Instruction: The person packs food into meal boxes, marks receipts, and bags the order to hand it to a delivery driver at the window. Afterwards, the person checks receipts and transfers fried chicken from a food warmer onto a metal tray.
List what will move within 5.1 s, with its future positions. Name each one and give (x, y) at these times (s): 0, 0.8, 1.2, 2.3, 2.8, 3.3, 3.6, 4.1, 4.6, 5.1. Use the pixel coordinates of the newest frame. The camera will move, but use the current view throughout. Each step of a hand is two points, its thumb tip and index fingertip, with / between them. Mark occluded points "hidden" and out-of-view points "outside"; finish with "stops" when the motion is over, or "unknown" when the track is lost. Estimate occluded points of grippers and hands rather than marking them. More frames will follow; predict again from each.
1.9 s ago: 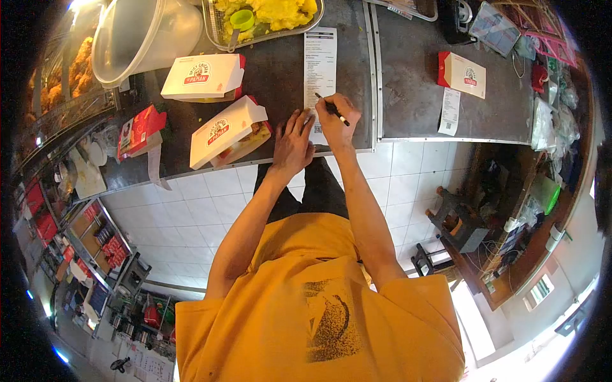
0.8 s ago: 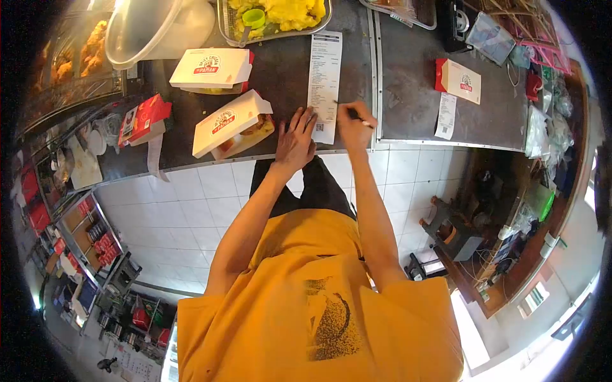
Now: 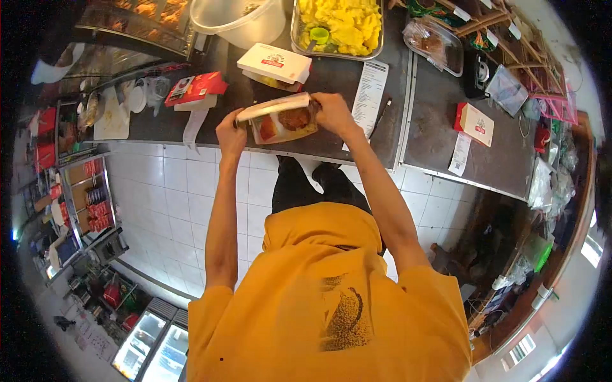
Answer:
black pen with white tip: (381, 118) (381, 118) (381, 118) (381, 118) (381, 118) (381, 118) (381, 118) (381, 118) (381, 118) (392, 133)
white and red meal box: (278, 117) (284, 122) (283, 124) (285, 122) (285, 122) (292, 117) (290, 116) (291, 112) (313, 122) (454, 118)
long paper receipt: (367, 102) (367, 102) (367, 102) (367, 102) (367, 102) (367, 102) (367, 102) (367, 102) (367, 102) (398, 116)
left hand: (244, 118)/(240, 108) (255, 142)/(246, 119) (261, 144)/(258, 125) (280, 140)/(287, 123) (280, 140)/(289, 122) (290, 136)/(294, 115) (284, 136)/(287, 118) (280, 134)/(284, 115) (311, 162)/(321, 149) (395, 124)/(404, 108)
right hand: (317, 110)/(313, 96) (316, 128)/(316, 112) (311, 140)/(309, 121) (487, 82)/(484, 85) (483, 100)/(485, 103) (365, 121)/(368, 107) (293, 131)/(306, 126) (311, 134)/(326, 127) (316, 128)/(323, 98) (454, 136)/(476, 112)

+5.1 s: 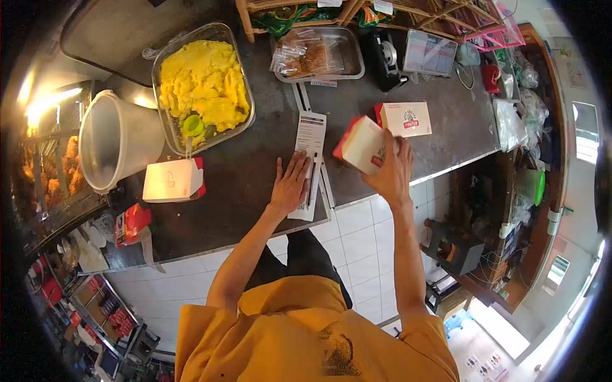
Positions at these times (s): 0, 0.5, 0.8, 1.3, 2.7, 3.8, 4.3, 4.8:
black pen with white tip: (310, 185) (331, 182) (343, 181) stops
white and red meal box: (364, 145) (333, 122) stops
white and red meal box: (173, 180) (173, 180) (172, 179) (179, 196) (192, 197) (214, 194) (230, 184) (240, 175)
long paper receipt: (308, 164) (308, 178) stops
left hand: (305, 180)/(307, 158) (230, 213)/(218, 199) (156, 195)/(152, 188) (152, 206)/(150, 201) (170, 217)/(173, 208) (215, 217)/(211, 214) (233, 210)/(230, 204) (249, 197)/(244, 187)
right hand: (371, 170)/(387, 131) (303, 164)/(323, 127) (215, 201)/(226, 175) (209, 196)/(205, 178) (209, 210)/(217, 189) (404, 77)/(413, 77) (414, 76)/(409, 79) (407, 92)/(407, 90)

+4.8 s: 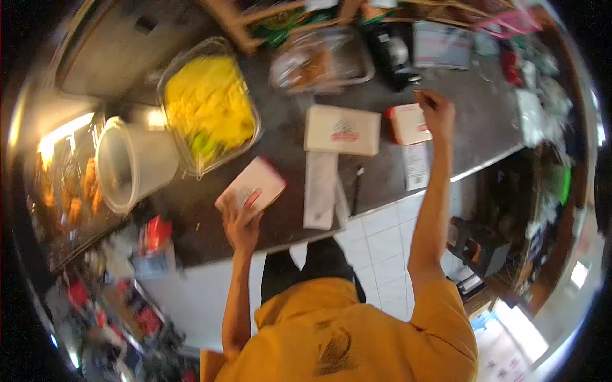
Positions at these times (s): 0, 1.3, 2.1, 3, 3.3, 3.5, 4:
black pen with white tip: (357, 189) (357, 189) (369, 181) (174, 227) (204, 218) (235, 206) (228, 207)
white and red meal box: (251, 190) (280, 181) (334, 133) stops
red meal box: (155, 236) (155, 236) (155, 236) (157, 235) (180, 224) (205, 206) (196, 207)
short paper receipt: (172, 260) (172, 260) (172, 260) (175, 259) (199, 252) (207, 246) (217, 242)
left hand: (260, 212)/(255, 203) (262, 209)/(257, 173) (205, 269)/(200, 264) (177, 264)/(167, 259) (197, 252)/(188, 244) (207, 249)/(197, 238) (218, 246)/(206, 233)
right hand: (417, 94)/(418, 92) (333, 237)/(340, 233) (367, 193)/(370, 192) (170, 234)/(173, 228) (196, 225)/(204, 224) (225, 213)/(234, 213) (217, 217)/(226, 215)

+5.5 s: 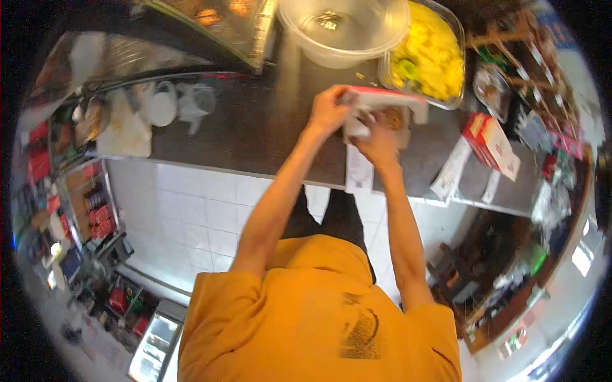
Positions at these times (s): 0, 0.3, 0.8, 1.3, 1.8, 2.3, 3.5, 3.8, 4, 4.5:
black pen with white tip: hidden (299, 153) (167, 235) (149, 217) (134, 200) (326, 138) (373, 91) (257, 129) (161, 184) (161, 253)
dark sauce bottle: hidden hidden hidden (92, 95) (97, 176) (404, 176) (434, 136) (228, 193) (122, 175) (117, 123)
left hand: (359, 98)/(353, 88) (303, 161)/(293, 140) (160, 232)/(164, 228) (182, 253)/(186, 249) (132, 195)/(139, 195) (340, 156)/(332, 119) (363, 102)/(370, 88) (265, 141)/(259, 119) (163, 185)/(159, 179) (158, 251)/(163, 248)
right hand: (360, 132)/(362, 114) (311, 170)/(309, 168) (120, 159)/(117, 153) (86, 110)/(83, 100) (109, 184)/(114, 168) (393, 167)/(405, 157) (416, 138)/(427, 128) (303, 182)/(305, 167) (147, 168)/(151, 154) (118, 123)/(118, 113)

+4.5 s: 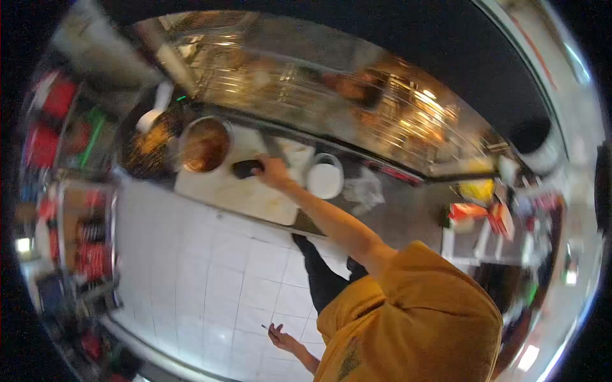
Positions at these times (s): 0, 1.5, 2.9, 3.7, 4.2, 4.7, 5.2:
black pen with white tip: (273, 330) (439, 263) (440, 259) (452, 248) (446, 265) (449, 266) (451, 243)
dark sauce bottle: (248, 169) hidden (287, 162) stops
green plastic scoop: hidden hidden (489, 185) (491, 189) (484, 188) (481, 184) (474, 185)
bunch of green garnish leaves: hidden (466, 148) (465, 216) stops
left hand: (271, 328)/(273, 325) (444, 259)/(440, 258) (444, 255)/(440, 255) (456, 247)/(453, 245) (450, 263)/(446, 262) (453, 264)/(449, 262) (454, 242)/(451, 239)
right hand: (254, 171)/(255, 158) (469, 151)/(467, 148) (487, 191)/(486, 191) (485, 198)/(484, 198) (479, 198)/(478, 197) (480, 191)/(479, 190) (474, 194)/(473, 192)

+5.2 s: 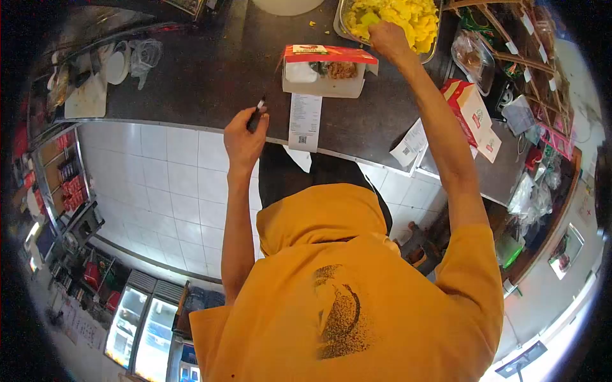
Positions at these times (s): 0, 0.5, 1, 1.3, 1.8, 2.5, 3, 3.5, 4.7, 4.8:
black pen with white tip: (255, 116) (254, 159) (248, 161) (249, 154) (296, 45) (290, 30) (248, 93) (333, 129) (371, 75) (368, 82)
green plastic scoop: (369, 19) (355, 17) (360, 1) (365, 16) (425, 48) (372, 87) (403, 13) (403, 13) hidden hidden
left hand: (264, 115)/(260, 109) (263, 158)/(262, 154) (258, 156)/(256, 153) (259, 150)/(258, 147) (307, 55)/(302, 31) (297, 43)/(291, 33) (267, 90)/(257, 84) (344, 133)/(343, 127) (313, 132)/(309, 113) (314, 132)/(310, 111)
right hand: (371, 35)/(373, 34) (371, 25)/(365, 29) (362, 17)/(363, 20) (378, 23)/(374, 28) (441, 73)/(430, 77) (376, 107)/(370, 107) (428, 52)/(432, 48) (332, 154)/(326, 145) (357, 87)/(364, 87) (357, 90)/(365, 91)

